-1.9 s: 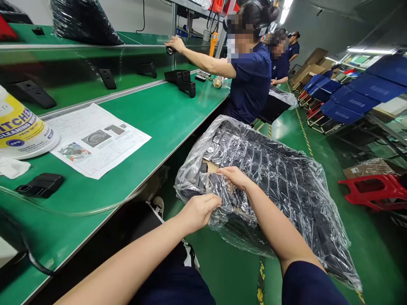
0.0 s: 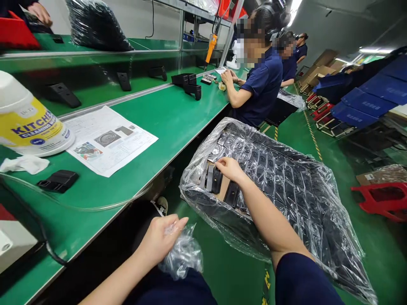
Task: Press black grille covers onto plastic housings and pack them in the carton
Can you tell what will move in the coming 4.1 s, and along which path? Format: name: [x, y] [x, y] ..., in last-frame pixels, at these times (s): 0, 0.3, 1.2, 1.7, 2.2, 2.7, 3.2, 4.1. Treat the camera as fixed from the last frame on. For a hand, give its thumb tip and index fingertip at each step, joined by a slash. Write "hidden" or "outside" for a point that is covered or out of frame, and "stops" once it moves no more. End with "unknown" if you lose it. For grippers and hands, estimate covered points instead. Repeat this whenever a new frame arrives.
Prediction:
crumpled clear plastic wrap: [181, 254] [155, 272] outside hidden hidden hidden hidden hidden
black plastic housing: [216, 180] [211, 176] [170, 210] hidden hidden hidden hidden hidden
left hand: [186, 219]/[170, 235] [156, 233]/[139, 250] [133, 289]/[116, 241] unknown
right hand: [214, 165]/[215, 167] [211, 169]/[213, 168] [184, 204]/[207, 187] unknown

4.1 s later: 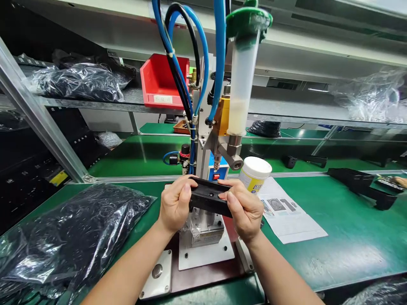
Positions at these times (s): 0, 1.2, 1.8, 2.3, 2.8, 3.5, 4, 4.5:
crumpled clear plastic wrap: [193, 227] [169, 300] [116, 222] [157, 176] [18, 275] outside hidden hidden
black plastic housing: [209, 194] [204, 229] [131, 175] [151, 160] hidden hidden hidden hidden
black ribbed grille cover: [209, 206] [193, 229] [134, 180] [151, 163] hidden hidden hidden hidden
left hand: [187, 185]/[197, 188] [182, 251]/[176, 201] [128, 183]/[116, 182] [158, 159]/[147, 161] outside/[2, 229] outside unknown
right hand: [229, 194]/[219, 205] [237, 263]/[225, 214] [205, 301]/outside unknown

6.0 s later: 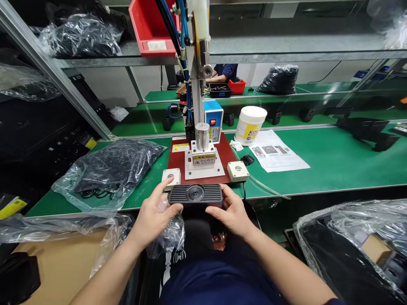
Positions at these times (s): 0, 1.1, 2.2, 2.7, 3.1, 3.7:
crumpled clear plastic wrap: hidden [184, 154] [155, 189] [111, 222] [112, 221] [171, 209]
black ribbed grille cover: [195, 194] [206, 125] [205, 130] stops
right hand: [206, 208]/[209, 190] [219, 125]/[216, 120] [233, 149]/[238, 132] [242, 182]/[242, 175] [243, 186]/[243, 179] [209, 154]/[199, 147]

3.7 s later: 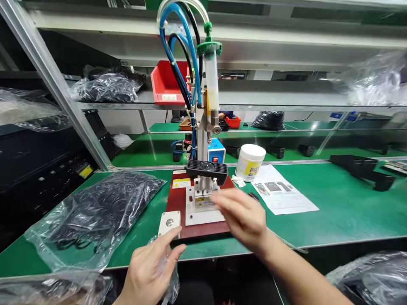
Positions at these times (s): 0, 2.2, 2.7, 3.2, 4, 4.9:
crumpled clear plastic wrap: [170, 284] hidden hidden hidden outside outside
black plastic housing: hidden outside outside [358, 255] [234, 271] [232, 266]
right hand: [216, 207]/[206, 200] [342, 265]/[339, 254] outside [350, 270]/[335, 250] [257, 264]/[238, 248] [250, 269]/[235, 241]

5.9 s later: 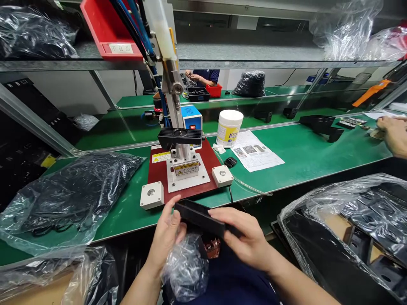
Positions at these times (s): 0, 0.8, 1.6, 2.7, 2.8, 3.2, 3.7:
crumpled clear plastic wrap: [186, 267] [148, 269] [149, 160] [161, 157] [160, 160] [153, 166] [153, 168]
black plastic housing: [200, 218] [193, 240] [166, 117] [164, 108] [166, 111] [176, 120] [172, 119]
left hand: [181, 211]/[186, 203] [179, 229]/[193, 227] [165, 124]/[169, 122] [158, 122]/[170, 124] [158, 120]/[170, 123] [162, 133]/[159, 121] [163, 139]/[167, 129]
right hand: [221, 233]/[209, 219] [208, 257]/[194, 209] [183, 130]/[184, 120] [192, 122]/[182, 130] [191, 122]/[182, 130] [198, 139]/[202, 122] [189, 142]/[193, 127]

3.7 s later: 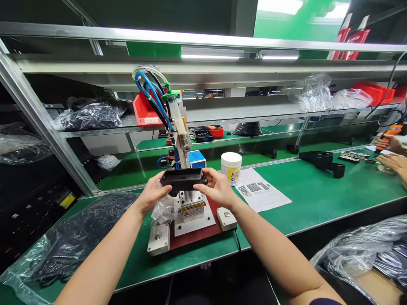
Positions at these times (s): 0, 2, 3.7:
crumpled clear plastic wrap: [164, 210] [81, 253] outside
left hand: [174, 186]/[176, 175] [80, 208]/[78, 214] outside
right hand: [193, 187]/[197, 174] [198, 246]/[202, 259] outside/[151, 294]

